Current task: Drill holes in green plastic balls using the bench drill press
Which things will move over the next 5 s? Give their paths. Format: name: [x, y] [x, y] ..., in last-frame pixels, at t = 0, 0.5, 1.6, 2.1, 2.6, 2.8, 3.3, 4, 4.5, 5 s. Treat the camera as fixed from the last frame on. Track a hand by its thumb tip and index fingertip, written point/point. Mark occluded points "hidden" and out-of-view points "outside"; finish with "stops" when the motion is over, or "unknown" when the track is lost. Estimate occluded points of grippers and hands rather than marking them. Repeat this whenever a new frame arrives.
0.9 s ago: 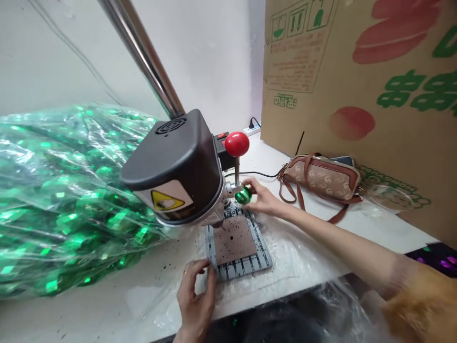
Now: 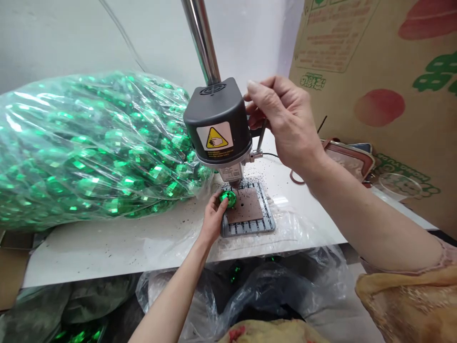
green faceted plastic ball: [228, 198] [238, 197] [242, 201] [242, 201] [242, 201] [242, 201] [242, 202] [240, 203] [236, 278] hidden
drill press lever with red knob: [262, 131] [264, 124] [261, 157] [259, 162] [260, 162] [261, 162] [260, 164] [262, 155] stops
left hand: [227, 198]/[224, 190] [238, 200]/[232, 189] [248, 209]/[239, 194] [247, 209]/[239, 194] [247, 210]/[239, 194] [247, 210]/[240, 194] [248, 210]/[239, 194] [245, 210]/[235, 197] [241, 288]/[245, 277] [222, 180]/[227, 173]
right hand: [245, 84]/[247, 103] [257, 36]/[259, 110] [257, 135]/[276, 176] [255, 167]/[281, 192] [266, 166]/[285, 192] [264, 170]/[286, 195] [260, 181]/[285, 196] [256, 120]/[270, 160] [260, 119]/[271, 159] [261, 120]/[266, 162]

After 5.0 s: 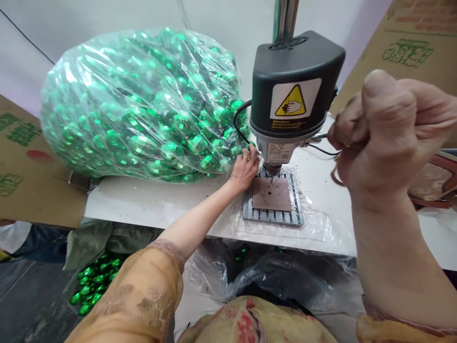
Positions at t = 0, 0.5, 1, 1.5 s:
green faceted plastic ball: hidden hidden [254, 178] [264, 184]
left hand: [253, 161]/[258, 156] [252, 155]/[261, 147] [257, 184]/[259, 172] [268, 191]/[263, 174]
right hand: [374, 74]/[353, 138] [369, 77]/[356, 139] [376, 76]/[360, 138] [376, 77]/[365, 137]

